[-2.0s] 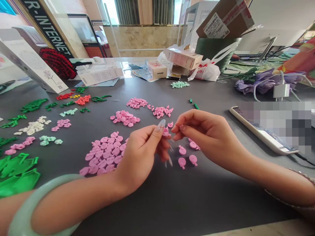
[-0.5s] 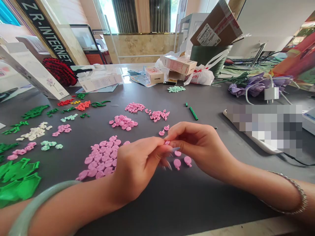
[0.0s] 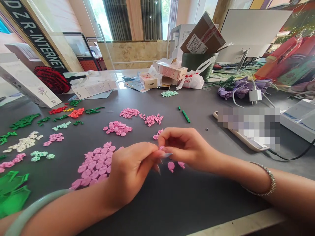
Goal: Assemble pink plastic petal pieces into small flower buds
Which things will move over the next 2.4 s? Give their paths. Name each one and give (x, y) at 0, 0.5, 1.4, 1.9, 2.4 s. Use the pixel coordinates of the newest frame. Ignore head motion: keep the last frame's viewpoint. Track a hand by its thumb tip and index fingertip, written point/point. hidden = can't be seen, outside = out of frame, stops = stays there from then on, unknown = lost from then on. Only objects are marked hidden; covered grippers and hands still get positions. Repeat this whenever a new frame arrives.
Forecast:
left hand: (160, 149)/(160, 165) (158, 147)/(159, 166) (164, 159)/(149, 174) (165, 161)/(151, 174) (168, 164)/(152, 175)
right hand: (157, 152)/(163, 154) (159, 151)/(157, 149) (262, 123)/(257, 134) (265, 131)/(260, 137) (260, 136)/(257, 140)

